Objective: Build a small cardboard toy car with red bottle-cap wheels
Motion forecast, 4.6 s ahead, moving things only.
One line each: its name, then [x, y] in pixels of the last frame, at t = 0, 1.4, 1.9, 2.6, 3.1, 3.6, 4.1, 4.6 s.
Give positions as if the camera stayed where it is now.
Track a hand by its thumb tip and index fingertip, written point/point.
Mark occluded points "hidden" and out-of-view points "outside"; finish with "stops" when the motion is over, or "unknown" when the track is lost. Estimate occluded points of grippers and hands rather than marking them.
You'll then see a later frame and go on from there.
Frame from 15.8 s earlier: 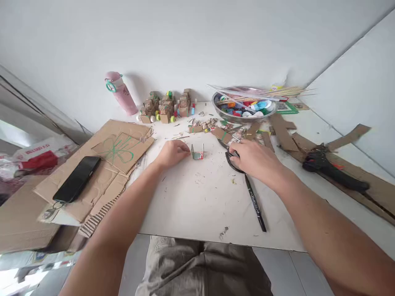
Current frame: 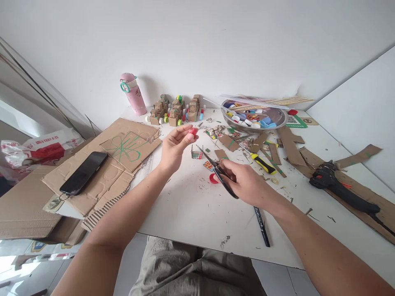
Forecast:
black scissors: [218, 171] [220, 160] [221, 164] [220, 160] [219, 164] [222, 160] stops
red bottle cap: [193, 132] [198, 140] [198, 139] [197, 141] [196, 138] [200, 142] stops
left hand: [201, 136]/[192, 130] [200, 140]/[192, 138] [199, 139]/[190, 137] [203, 140]/[191, 138] [204, 139]/[190, 136] [199, 133]/[195, 138] [202, 128]/[196, 142] [202, 133]/[190, 142]
right hand: [208, 170]/[219, 177] [218, 166]/[217, 165] [209, 164]/[219, 176] [220, 166]/[218, 166] [211, 165]/[216, 178] [216, 165]/[218, 166] [219, 165]/[219, 161] [218, 164]/[217, 164]

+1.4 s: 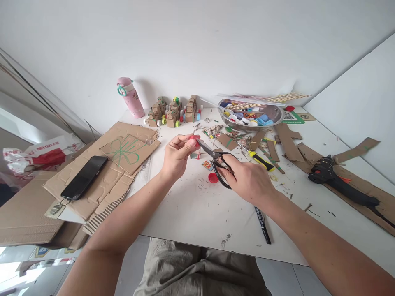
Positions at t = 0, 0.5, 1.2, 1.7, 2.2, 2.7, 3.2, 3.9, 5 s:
left hand: [196, 140]/[189, 138] [196, 139]/[188, 138] [199, 140]/[188, 138] [200, 139]/[187, 137] [195, 133]/[192, 138] [198, 128]/[193, 142] [199, 133]/[187, 143] [193, 129]/[188, 138] [197, 131]/[186, 137]
right hand: [217, 165]/[215, 164] [207, 163]/[218, 175] [218, 165]/[216, 165] [208, 165]/[214, 177] [214, 164]/[216, 166] [217, 164]/[217, 160] [216, 163]/[216, 163] [215, 164]/[220, 168] [214, 161]/[212, 173]

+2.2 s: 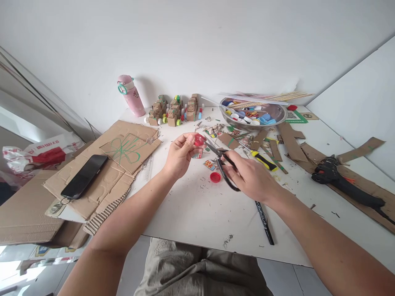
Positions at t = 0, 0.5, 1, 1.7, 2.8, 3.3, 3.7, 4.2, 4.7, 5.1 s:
black scissors: [221, 158] [221, 156] [219, 156] [222, 160] [220, 161] [239, 151] [237, 145] [222, 154] [219, 155] [209, 164]
red bottle cap: [199, 141] [198, 143] [197, 142] [196, 139] [197, 139] [198, 138] [197, 138] [198, 144] [163, 140] [187, 148]
left hand: [198, 132]/[194, 137] [200, 127]/[195, 141] [201, 131]/[189, 141] [195, 128]/[190, 137] [199, 130]/[188, 136] [196, 130]/[189, 137] [195, 131]/[188, 137] [206, 134]/[195, 146] [158, 124]/[163, 133] [176, 132]/[192, 131]
right hand: [217, 164]/[218, 165] [219, 163]/[219, 159] [218, 163]/[217, 162] [217, 164]/[222, 168] [217, 160]/[213, 172] [229, 149]/[233, 153] [231, 155]/[225, 161] [216, 160]/[224, 158] [216, 163]/[219, 159] [210, 172]/[209, 169]

